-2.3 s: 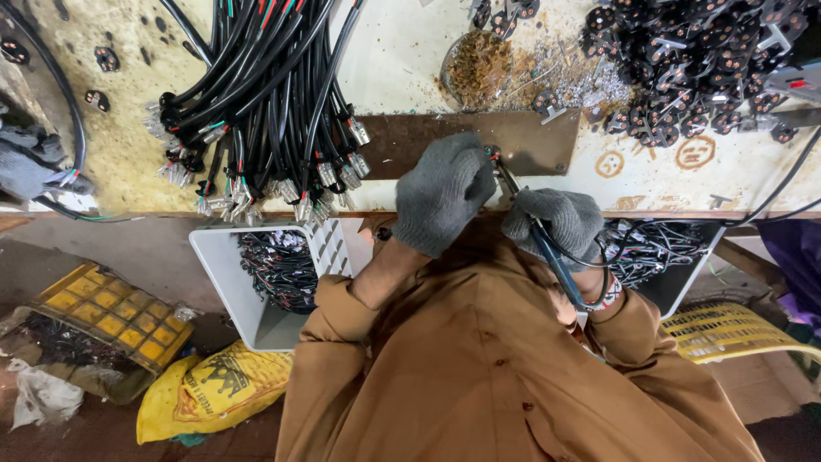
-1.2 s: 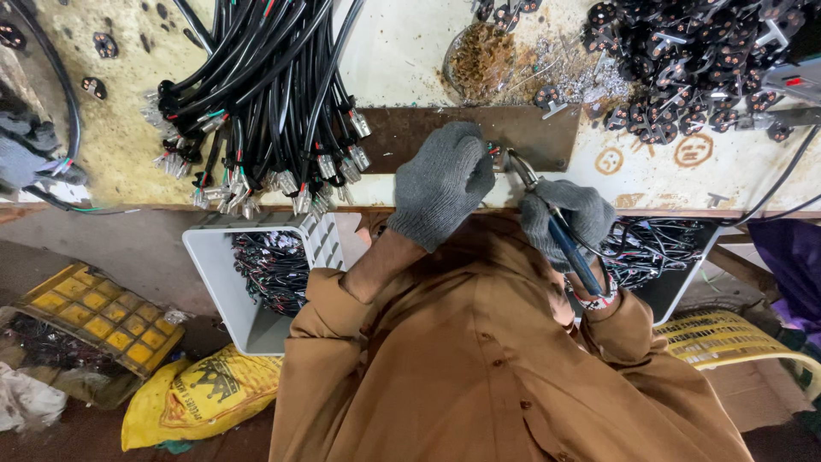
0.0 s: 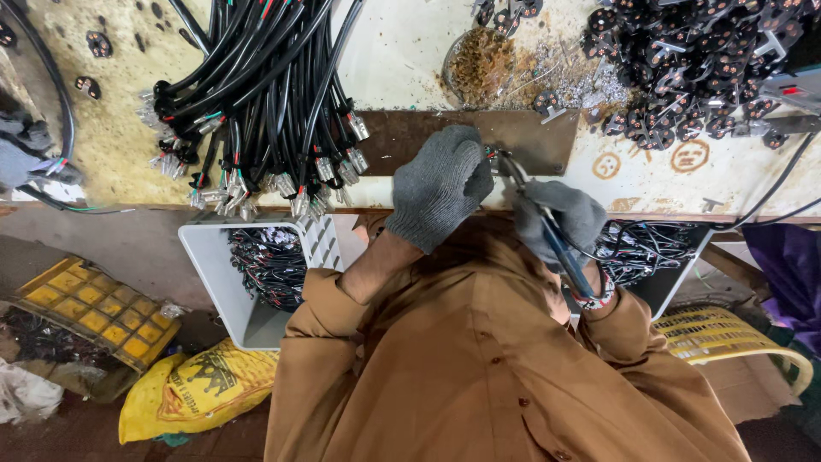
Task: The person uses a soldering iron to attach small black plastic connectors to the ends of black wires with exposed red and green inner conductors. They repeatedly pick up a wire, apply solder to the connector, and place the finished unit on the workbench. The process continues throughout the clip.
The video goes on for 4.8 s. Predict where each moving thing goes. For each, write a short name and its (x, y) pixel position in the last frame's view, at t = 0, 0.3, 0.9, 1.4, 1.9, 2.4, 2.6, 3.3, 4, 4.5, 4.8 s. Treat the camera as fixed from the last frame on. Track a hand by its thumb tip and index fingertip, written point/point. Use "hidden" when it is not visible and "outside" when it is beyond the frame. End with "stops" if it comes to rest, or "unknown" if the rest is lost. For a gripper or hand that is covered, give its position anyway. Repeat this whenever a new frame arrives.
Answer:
soldering iron with blue handle: (548, 228) (607, 232) (552, 208) (620, 252) (554, 195) (515, 188) (514, 188) (574, 190) (570, 191) (621, 215) (548, 220)
black cable with attached connector: (440, 187) (429, 192) (427, 193) (426, 200) (433, 200) (433, 192) (433, 194) hidden hidden hidden hidden
black cable with red and green leads: hidden hidden hidden hidden hidden hidden hidden hidden (92, 55) (502, 204) (455, 221)
left hand: (485, 167)/(478, 158) (469, 169)/(462, 163) (467, 172)/(461, 169) (466, 174)/(461, 171) (483, 176)/(475, 171) (482, 175)/(474, 163) (480, 178)/(473, 164) (440, 145)/(410, 113) (160, 155)/(173, 120) (460, 221)/(468, 224) (480, 224)/(479, 206)
right hand: (536, 206)/(548, 190) (584, 206)/(594, 192) (539, 141)/(554, 139) (554, 179)/(582, 165) (520, 165)/(540, 154) (507, 166)/(517, 155) (500, 167)/(513, 153) (541, 156)/(563, 152) (550, 151)/(565, 148) (578, 172)/(559, 153) (503, 196)/(493, 165)

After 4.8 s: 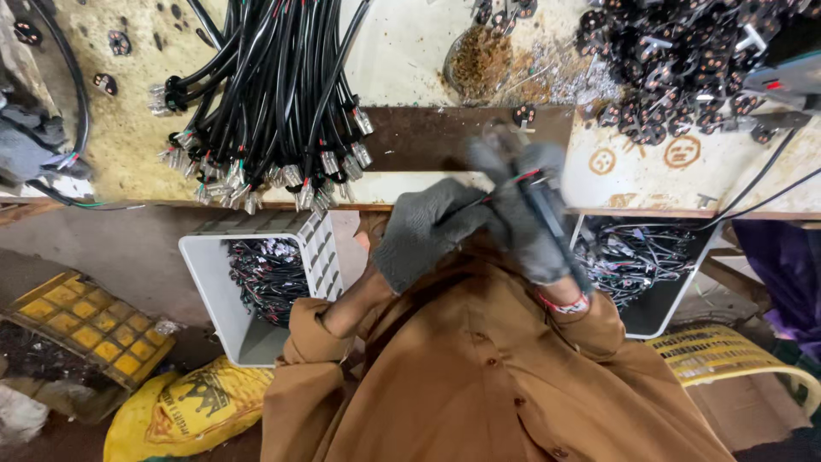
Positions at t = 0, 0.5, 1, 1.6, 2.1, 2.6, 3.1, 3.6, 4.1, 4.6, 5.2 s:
soldering iron with blue handle: (544, 212) (571, 202) (559, 218) (558, 236) (570, 224) (579, 206) (546, 187) (550, 234) (534, 231) (530, 232) (540, 228)
black cable with red and green leads: (455, 214) (435, 213) (449, 216) (439, 211) (449, 215) (444, 196) (418, 181) (426, 193) stops
round black connector with metal T tab: (523, 115) (523, 115) (523, 115) (523, 115) (523, 115) (523, 115) (507, 142) (483, 153) (485, 154) (488, 150) (491, 151)
left hand: (480, 217)/(478, 201) (459, 200)/(459, 190) (478, 208)/(472, 197) (470, 204)/(468, 192) (485, 207)/(486, 195) (486, 166)/(482, 160) (462, 160)/(461, 152) (472, 166)/(471, 153) (476, 166)/(474, 154) (484, 164)/(481, 158) (484, 167)/(483, 156)
right hand: (501, 189)/(491, 160) (557, 170)/(569, 167) (491, 201)/(539, 175) (490, 205)/(533, 184) (507, 195)/(555, 177) (528, 157)/(562, 149) (525, 152)/(545, 147) (521, 212)/(552, 188) (507, 207)/(521, 201) (514, 209)/(520, 208) (538, 197)/(531, 201)

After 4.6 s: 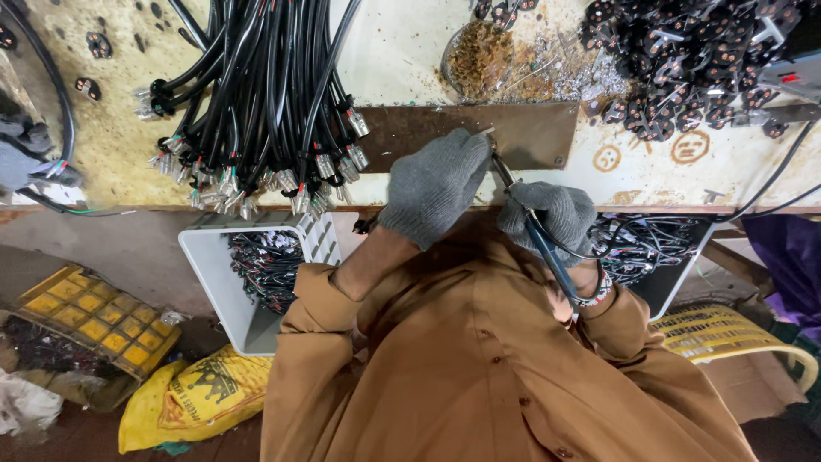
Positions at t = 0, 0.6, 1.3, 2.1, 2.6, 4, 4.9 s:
soldering iron with blue handle: (534, 228) (544, 224) (537, 218) (600, 214) (632, 130) (569, 190) (544, 199)
left hand: (485, 159)/(480, 152) (484, 162)/(483, 150) (486, 159)/(484, 147) (485, 157)/(484, 149) (470, 163)/(471, 147) (480, 165)/(477, 158) (468, 181)/(463, 157)
right hand: (517, 204)/(523, 204) (542, 192)/(534, 195) (531, 193)/(530, 195) (595, 181)/(602, 160) (598, 78)/(627, 89) (531, 157)/(553, 147) (485, 176)/(529, 153)

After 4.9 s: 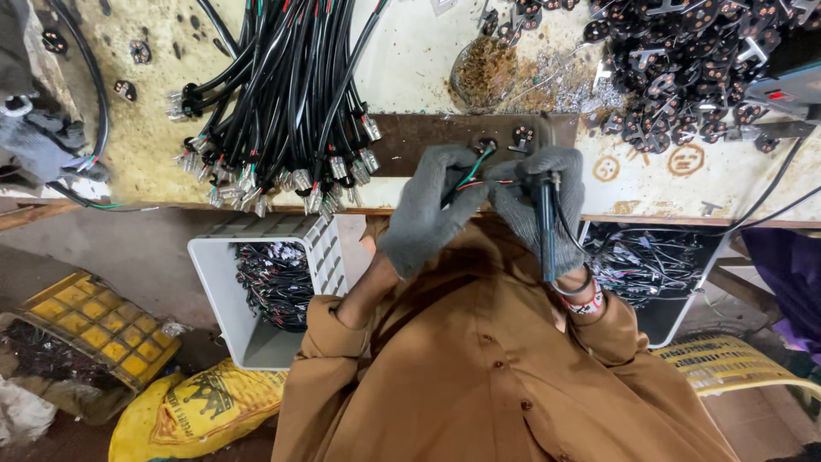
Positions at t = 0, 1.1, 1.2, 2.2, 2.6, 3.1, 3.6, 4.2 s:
soldering iron with blue handle: (546, 205) (554, 215) (559, 205) (572, 216) (534, 213) (540, 210) (539, 208) (546, 231)
black cable with red and green leads: (443, 201) (443, 200) (445, 193) (416, 131) (438, 220) (439, 201) stops
round black connector with metal T tab: (486, 146) (490, 149) (486, 146) (450, 37) (479, 172) (490, 164) stops
left hand: (475, 186)/(470, 162) (481, 184)/(477, 178) (480, 182)/(475, 174) (474, 74)/(465, 68) (477, 205)/(475, 197) (483, 174)/(478, 165) stops
right hand: (490, 183)/(533, 161) (505, 182)/(537, 164) (514, 178)/(543, 158) (519, 194)/(570, 178) (486, 191)/(525, 179) (496, 185)/(533, 176) (491, 183)/(516, 168) (536, 214)/(540, 209)

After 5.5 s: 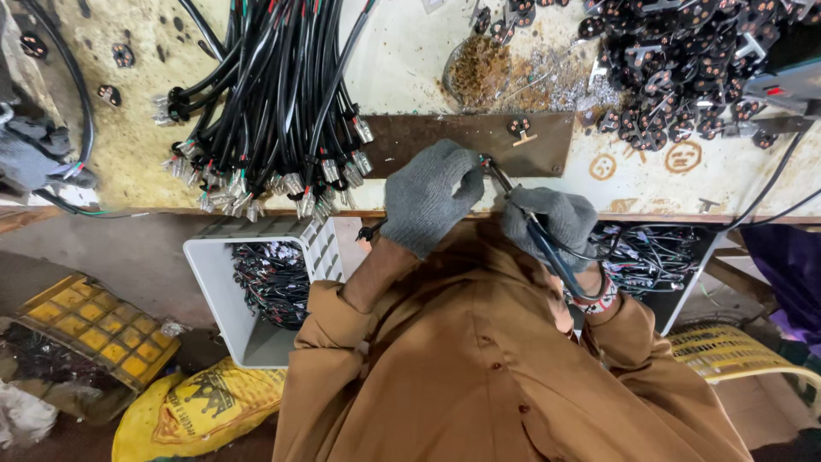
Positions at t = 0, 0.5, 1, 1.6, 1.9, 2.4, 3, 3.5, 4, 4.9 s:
soldering iron with blue handle: (536, 231) (531, 232) (561, 238) (561, 170) (543, 163) (602, 239) (570, 191) (529, 186) (568, 200) (580, 187)
black cable with red and green leads: (426, 200) (425, 201) (425, 202) (414, 200) (413, 200) (413, 201) (422, 199) (425, 197) (423, 216) hidden
black cable with red and green leads: (337, 74) (337, 74) (337, 74) (337, 74) (337, 74) (337, 74) (337, 74) (337, 74) (337, 74) (334, 110)
round black connector with metal T tab: (484, 160) (484, 160) (483, 163) (470, 159) (468, 160) (466, 161) (486, 162) (491, 162) (493, 214) hidden
left hand: (475, 171)/(474, 166) (475, 171)/(475, 164) (476, 174)/(477, 166) (460, 171)/(463, 163) (458, 169)/(462, 164) (460, 170)/(463, 164) (479, 171)/(475, 167) (480, 175)/(475, 169) (435, 208)/(432, 189) (319, 117)/(320, 96)
right hand: (536, 202)/(516, 206) (509, 210)/(515, 212) (524, 213)/(530, 193) (546, 151)/(553, 138) (511, 120)/(530, 109) (580, 200)/(592, 176) (545, 161)/(551, 152) (505, 166)/(520, 155) (532, 155)/(572, 149) (559, 158)/(565, 150)

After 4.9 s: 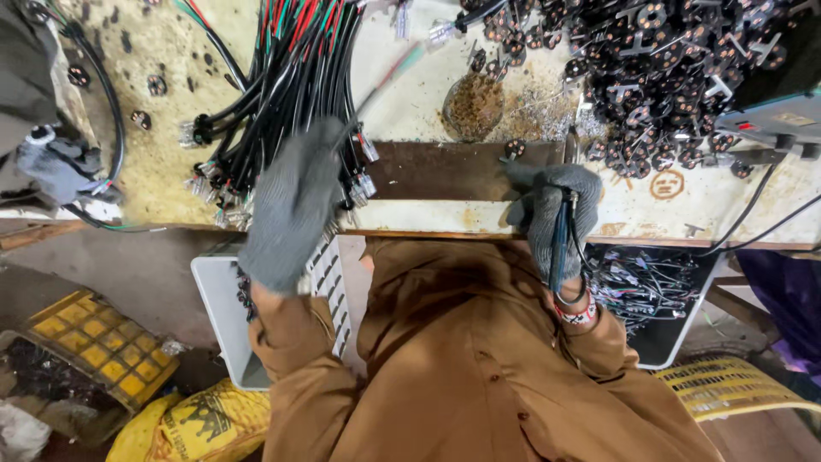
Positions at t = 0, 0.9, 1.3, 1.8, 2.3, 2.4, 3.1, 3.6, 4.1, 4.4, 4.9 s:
soldering iron with blue handle: (564, 216) (580, 246) (555, 237) (554, 240) (550, 244) (549, 243) (546, 242) (547, 246) (550, 218) (536, 231) (551, 259)
black cable with red and green leads: (336, 144) (414, 245) (442, 230) (439, 230) (438, 230) (439, 232) (444, 240) (450, 242) (411, 192) (404, 206) (420, 227)
left hand: (322, 150)/(324, 131) (458, 227)/(456, 225) (466, 220)/(467, 211) (463, 218)/(461, 209) (467, 216)/(463, 202) (474, 218)/(468, 201) (470, 237)/(475, 224) (482, 231)/(479, 223) (464, 155)/(454, 155) (450, 168)/(443, 169) (471, 201)/(467, 193)
right hand: (543, 188)/(550, 181) (538, 207)/(534, 203) (506, 218)/(539, 204) (494, 218)/(539, 200) (487, 220)/(533, 206) (488, 219)/(536, 206) (489, 237)/(526, 205) (496, 223)/(540, 214) (516, 183)/(548, 179) (492, 199)/(529, 191) (517, 221)/(529, 209)

